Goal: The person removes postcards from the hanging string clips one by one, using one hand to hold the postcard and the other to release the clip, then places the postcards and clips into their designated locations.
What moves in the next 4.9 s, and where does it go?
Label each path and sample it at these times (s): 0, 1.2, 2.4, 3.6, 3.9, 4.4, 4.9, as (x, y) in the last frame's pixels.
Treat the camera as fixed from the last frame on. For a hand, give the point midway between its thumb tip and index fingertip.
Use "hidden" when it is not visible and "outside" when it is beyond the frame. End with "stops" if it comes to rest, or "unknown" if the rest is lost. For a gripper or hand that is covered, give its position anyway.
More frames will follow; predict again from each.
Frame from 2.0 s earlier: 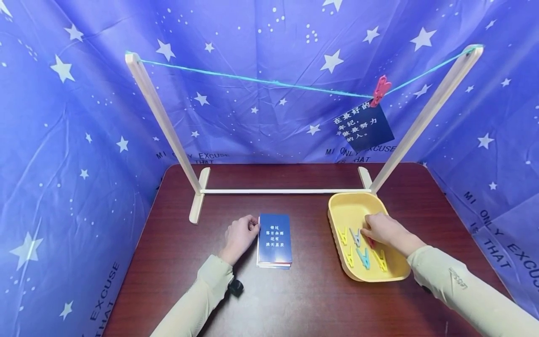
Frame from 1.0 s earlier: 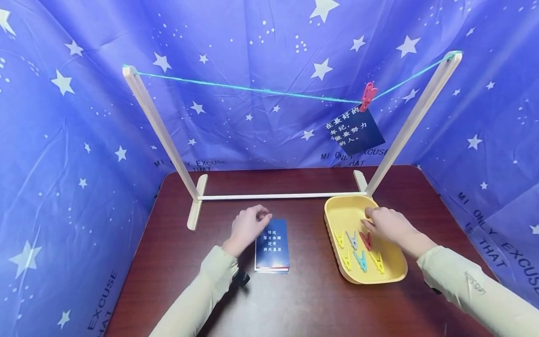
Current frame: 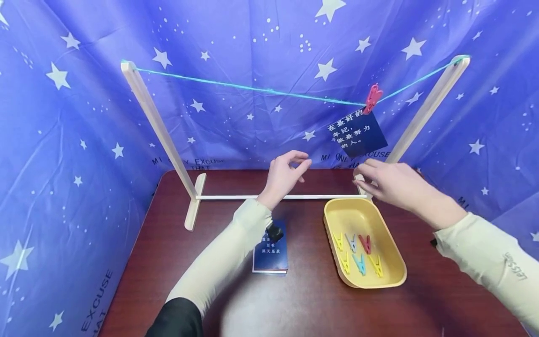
dark blue postcard with large white Chinese text: (357, 133) (357, 135) (359, 141) (354, 142) (352, 143) (343, 144) (337, 146)
left hand: (318, 159) (346, 140) (345, 142) (341, 146) (339, 147) (331, 148) (324, 150)
right hand: (361, 180) (381, 91) (386, 100) (387, 93) (388, 89) (387, 86) (391, 89)

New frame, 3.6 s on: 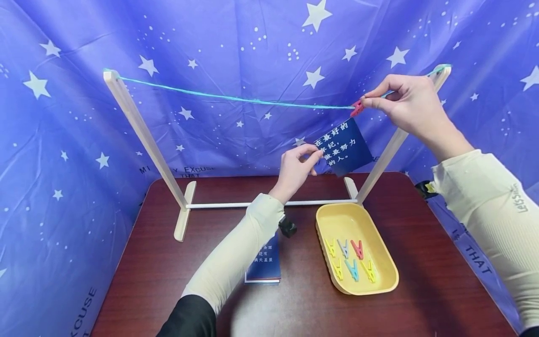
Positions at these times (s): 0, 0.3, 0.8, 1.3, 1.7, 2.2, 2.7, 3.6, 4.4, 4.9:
dark blue postcard with large white Chinese text: (344, 147) (341, 149) (332, 150) (326, 151) (322, 154) (316, 154) (306, 158) (307, 168) (304, 177) (302, 183)
red plastic clothespin: (358, 108) (358, 104) (354, 100) (357, 102) (360, 99) (359, 102) (355, 120) (352, 146) (352, 157) (349, 164)
left hand: (330, 152) (328, 153) (320, 154) (314, 156) (311, 156) (305, 158) (297, 161) (293, 168) (290, 173) (289, 175)
right hand: (373, 100) (374, 96) (373, 93) (377, 96) (380, 92) (382, 97) (374, 117) (369, 147) (369, 157) (364, 162)

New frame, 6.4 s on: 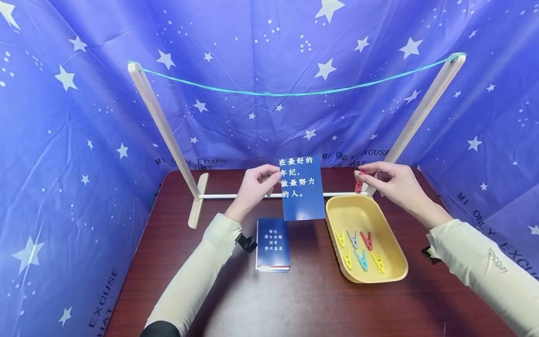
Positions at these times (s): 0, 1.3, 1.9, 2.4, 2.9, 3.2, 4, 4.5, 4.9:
dark blue postcard with large white Chinese text: (302, 187) (292, 204) (285, 211) (281, 219) (276, 228) (275, 232) (274, 238) stops
red plastic clothespin: (360, 182) (354, 203) (352, 205) (348, 205) (343, 205) (341, 207) (342, 213) stops
left hand: (288, 175) (281, 191) (275, 199) (271, 206) (268, 215) (268, 218) (267, 224) stops
right hand: (367, 174) (360, 197) (358, 198) (354, 199) (349, 200) (347, 201) (346, 207) stops

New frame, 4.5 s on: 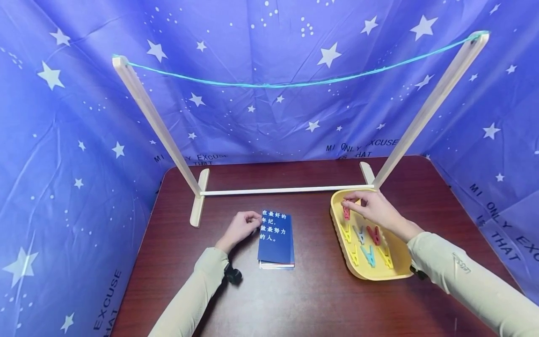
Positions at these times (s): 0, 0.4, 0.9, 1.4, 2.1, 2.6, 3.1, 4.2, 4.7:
left hand: (269, 222) (270, 223) (269, 224) (269, 224) (266, 223) (264, 224) (262, 227) (257, 230) (262, 236)
right hand: (351, 203) (352, 204) (351, 203) (352, 208) (349, 212) (348, 213) (350, 212) (329, 211) (310, 228)

